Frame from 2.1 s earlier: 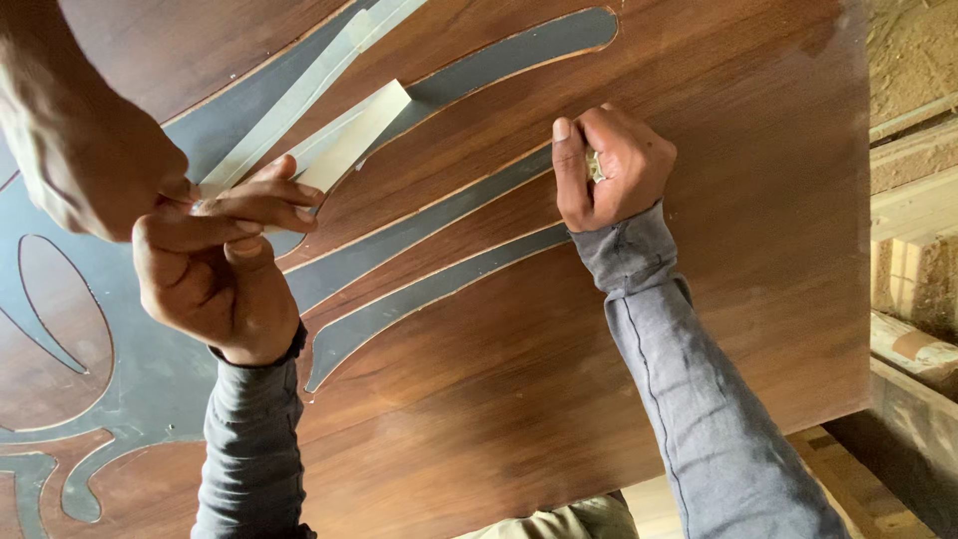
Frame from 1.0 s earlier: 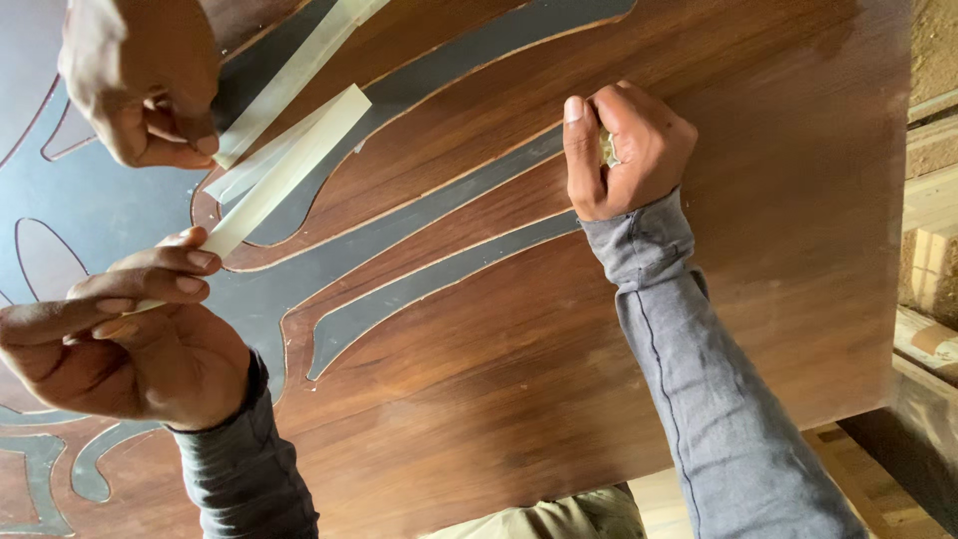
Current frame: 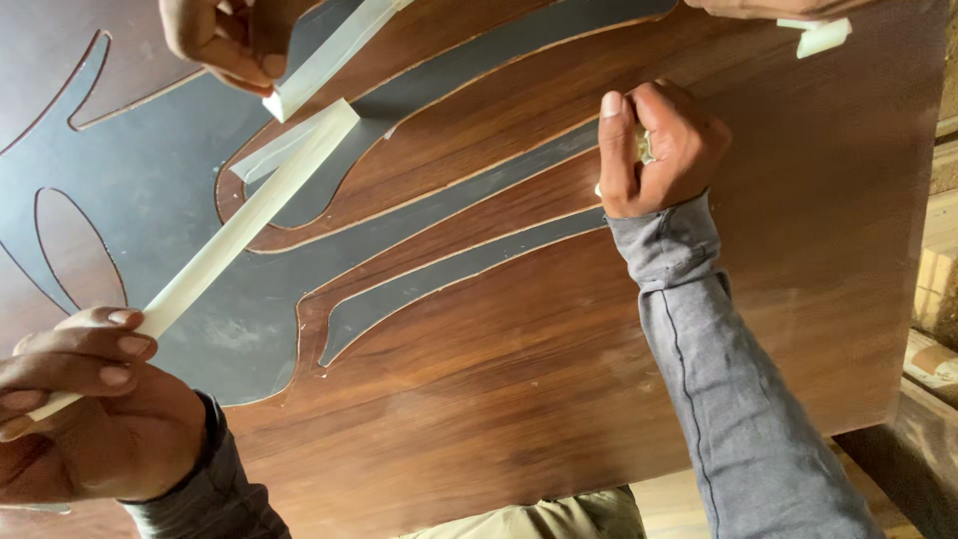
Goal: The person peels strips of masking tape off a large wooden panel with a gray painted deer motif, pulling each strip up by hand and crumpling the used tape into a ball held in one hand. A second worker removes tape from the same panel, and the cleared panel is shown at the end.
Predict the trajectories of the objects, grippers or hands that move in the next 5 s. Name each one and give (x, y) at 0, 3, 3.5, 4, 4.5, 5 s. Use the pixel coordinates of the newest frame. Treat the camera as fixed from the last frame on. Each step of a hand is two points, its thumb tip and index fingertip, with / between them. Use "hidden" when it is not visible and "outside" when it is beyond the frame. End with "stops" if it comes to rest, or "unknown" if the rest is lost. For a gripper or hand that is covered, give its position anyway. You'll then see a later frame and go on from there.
strip of masking tape: (225, 247) hidden (155, 301) (317, 358) hidden hidden
crumpled masking tape ball: (644, 147) (656, 131) (649, 133) (644, 133) (547, 309) (594, 177)
right hand: (613, 90)/(637, 143) (627, 79)/(652, 129) (623, 82)/(642, 123) (614, 79)/(630, 116) (546, 267)/(538, 281) (538, 162)/(570, 170)

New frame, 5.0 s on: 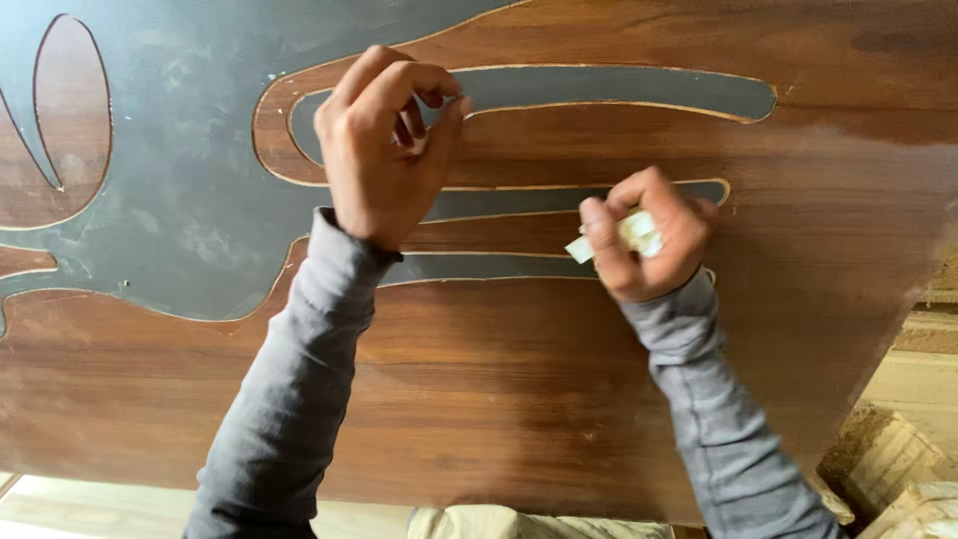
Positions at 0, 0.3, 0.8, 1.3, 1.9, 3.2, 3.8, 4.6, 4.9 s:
crumpled masking tape ball: (635, 234) (618, 242) (617, 245) (615, 245) (615, 246) (623, 225) (627, 263) outside outside
left hand: (447, 107)/(442, 104) (466, 114)/(453, 113) (451, 128)/(443, 134) (439, 129)/(436, 109) (438, 120)/(445, 99) (428, 84)/(440, 5) (439, 346)/(447, 357) outside outside
right hand: (591, 199)/(614, 218) (579, 201)/(603, 224) (574, 208)/(605, 230) (575, 208)/(607, 231) (574, 208)/(604, 229) (577, 167)/(598, 189) (573, 161)/(592, 197) (491, 488)/(422, 452) outside/(268, 532)

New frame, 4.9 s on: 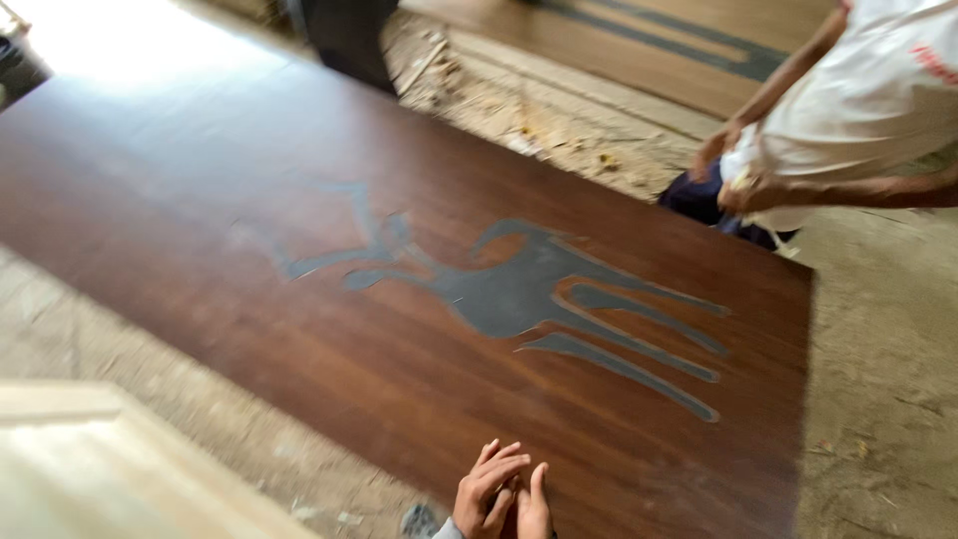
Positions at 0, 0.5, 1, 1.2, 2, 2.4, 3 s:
crumpled masking tape ball: (511, 477) (355, 439) (192, 400) (143, 371) (41, 371) (20, 344) hidden
left hand: (524, 483)/(539, 450) (246, 452)/(255, 399) (204, 416)/(194, 365) (148, 390)/(145, 343) (42, 347)/(103, 360) (15, 301)/(80, 329) outside
right hand: (551, 443)/(486, 429) outside/(265, 449) (218, 330)/(201, 331) (182, 293)/(134, 319) outside/(10, 313) outside/(7, 301) outside

